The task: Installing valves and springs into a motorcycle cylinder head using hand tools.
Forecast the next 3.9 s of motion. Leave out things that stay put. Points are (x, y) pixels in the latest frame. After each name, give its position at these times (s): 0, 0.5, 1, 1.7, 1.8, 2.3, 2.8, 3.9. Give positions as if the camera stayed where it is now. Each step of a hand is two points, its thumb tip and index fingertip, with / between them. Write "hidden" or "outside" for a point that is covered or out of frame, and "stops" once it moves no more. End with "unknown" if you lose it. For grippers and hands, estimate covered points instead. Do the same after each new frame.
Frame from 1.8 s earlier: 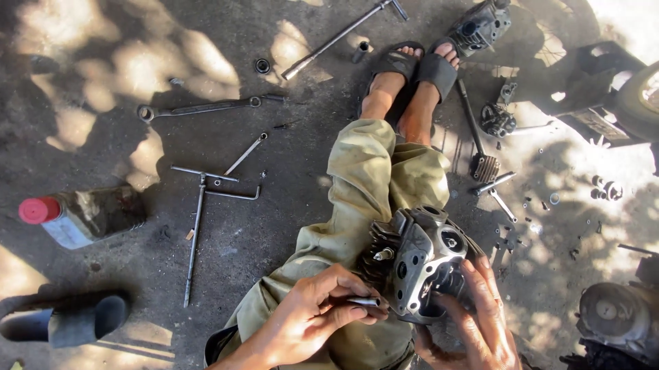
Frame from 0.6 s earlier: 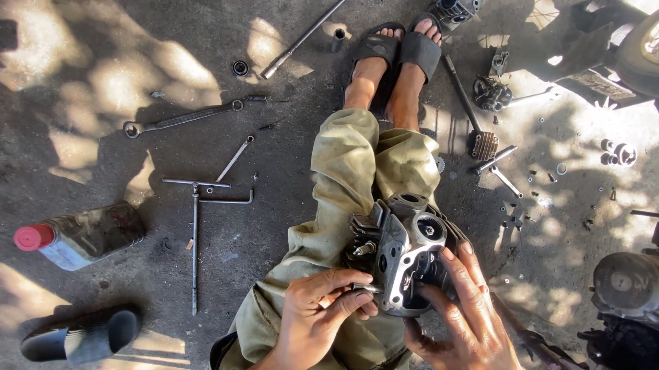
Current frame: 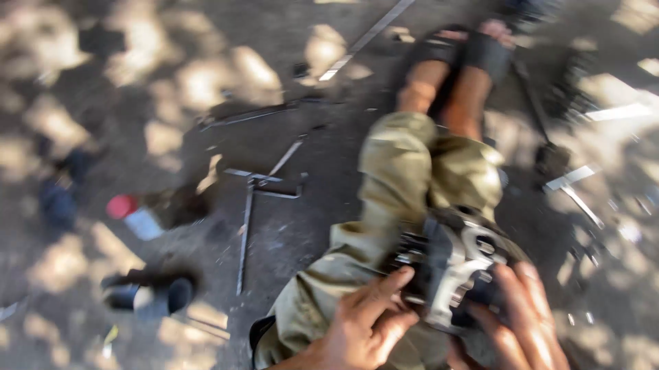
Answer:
motorcycle cylinder head: (453, 269) (474, 268) (493, 268) (469, 276) (469, 278) (468, 276) (479, 275) (474, 278)
long hex bolt: (317, 127) (317, 127) (332, 130) (410, 302) (411, 303) (416, 303) (433, 305) (406, 307)
left hand: (409, 317)/(405, 282) (313, 161)/(309, 153) (341, 138)/(340, 127) (409, 313)/(412, 301) (409, 312)/(413, 301) (400, 313)/(409, 291) (370, 310)/(378, 267) (392, 320)/(396, 300)

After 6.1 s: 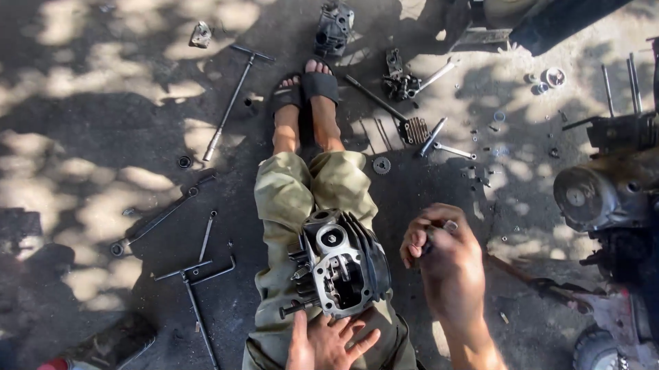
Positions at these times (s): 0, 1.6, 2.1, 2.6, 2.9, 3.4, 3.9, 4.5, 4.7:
motorcycle cylinder head: (340, 265) (323, 238) (332, 261) (346, 299) (349, 279) (344, 282) stops
long hex bolt: (292, 309) hidden hidden (292, 340) (299, 317) (293, 323) stops
metal rocker arm: (441, 234) hidden hidden (447, 299) (407, 322) outside outside outside outside
left hand: (298, 309)/(340, 301) (279, 253)/(262, 228) unknown

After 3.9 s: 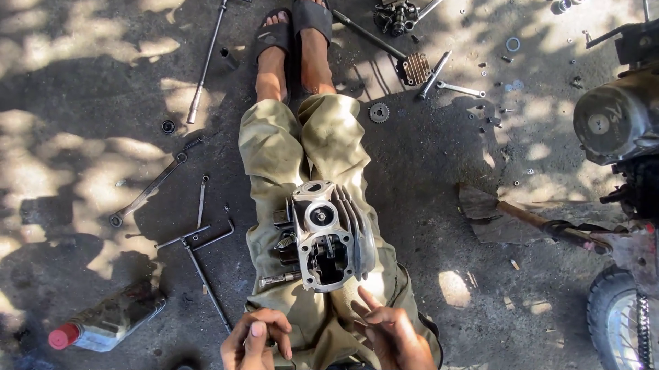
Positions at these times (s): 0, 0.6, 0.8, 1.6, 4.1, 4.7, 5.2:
motorcycle cylinder head: (327, 236) (327, 236) (327, 236) (336, 239) (330, 270) (333, 249) (332, 243)
long hex bolt: (272, 281) (272, 281) (272, 281) (278, 282) (284, 293) (293, 290) (286, 292)
metal rocker arm: (321, 344) (323, 340) (324, 338) (242, 309) (250, 298) hidden hidden
left hand: (265, 327)/(285, 328) (352, 337)/(358, 330) (340, 328)/(339, 324) (271, 293)/(266, 277) (282, 293)/(281, 320) (295, 314)/(278, 287) (309, 297)/(309, 296)
right hand: (368, 331)/(365, 331) (355, 335)/(362, 301) (347, 331)/(348, 321) (328, 284)/(328, 268) (351, 350)/(328, 300) (330, 297)/(339, 298) (334, 320)/(343, 307)

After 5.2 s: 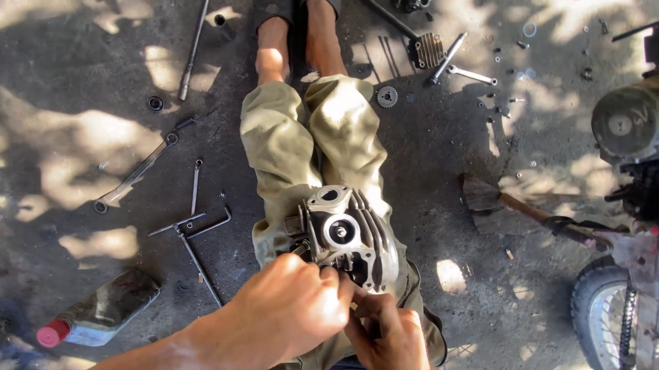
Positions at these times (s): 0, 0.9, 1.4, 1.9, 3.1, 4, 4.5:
motorcycle cylinder head: (346, 238) (333, 249) (339, 245) (344, 249) (343, 245) (335, 245) (344, 242)
long hex bolt: (299, 293) (283, 297) (285, 295) (294, 296) (293, 293) hidden hidden
metal rocker arm: hidden (245, 305) (252, 302) (259, 307) (226, 301) (276, 316) (295, 309)
left hand: (327, 300)/(327, 299) (278, 304)/(282, 304) (286, 309)/(287, 294) (291, 309)/(292, 297) (248, 293)/(251, 272) (299, 342)/(279, 286) (310, 322)/(289, 281)
right hand: (347, 317)/(357, 304) (345, 322)/(354, 330) (344, 300)/(346, 289) (353, 309)/(355, 303) (361, 309)/(347, 308) (348, 321)/(353, 322) (342, 300)/(357, 290)

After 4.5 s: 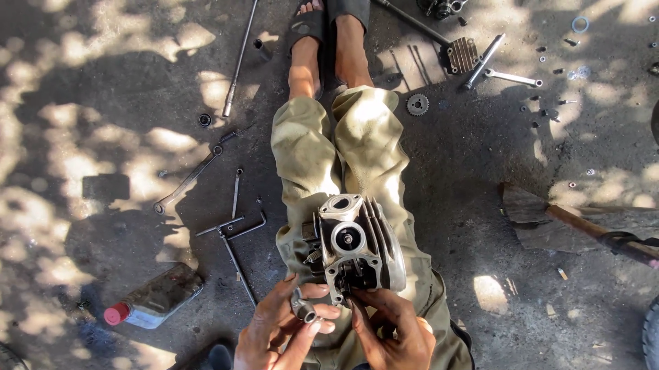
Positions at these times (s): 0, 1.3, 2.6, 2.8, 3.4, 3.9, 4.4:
motorcycle cylinder head: (355, 247) (354, 249) (354, 245) (351, 247) (358, 247) (354, 242) (344, 265)
long hex bolt: hidden hidden hidden hidden (315, 289) (309, 277) (324, 226)
metal rocker arm: (303, 307) (362, 306) hidden hidden (351, 278) (347, 272) (351, 275)
left hand: (318, 321)/(299, 279) (343, 312)/(362, 301) (344, 289)/(340, 289) (343, 287)/(339, 288) (350, 315)/(302, 289) (359, 273)/(318, 261) (341, 312)/(321, 247)
right hand: (351, 303)/(366, 294) (365, 325)/(377, 311) (357, 307)/(369, 291) (356, 309)/(362, 289) (351, 305)/(357, 285) (352, 307)/(352, 278) (372, 327)/(379, 276)

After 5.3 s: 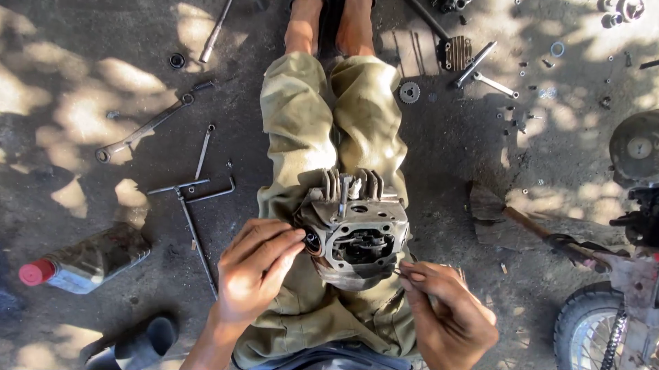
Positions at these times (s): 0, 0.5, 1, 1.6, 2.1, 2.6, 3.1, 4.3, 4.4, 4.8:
motorcycle cylinder head: (355, 231) (348, 231) (344, 228) (333, 227) (333, 224) (338, 226) (340, 227) (346, 226) (346, 226) (352, 224)
metal rocker arm: (358, 247) (353, 245) (349, 238) (342, 240) hidden hidden hidden hidden hidden hidden
right hand: (400, 282)/(413, 284) (366, 255)/(371, 260) (353, 252)/(359, 257) (351, 253)/(360, 276) (355, 251)/(364, 277) (351, 248)/(357, 269) (346, 280)/(348, 266) (324, 287)/(336, 275) (322, 290)/(338, 281) (325, 284)/(342, 277)

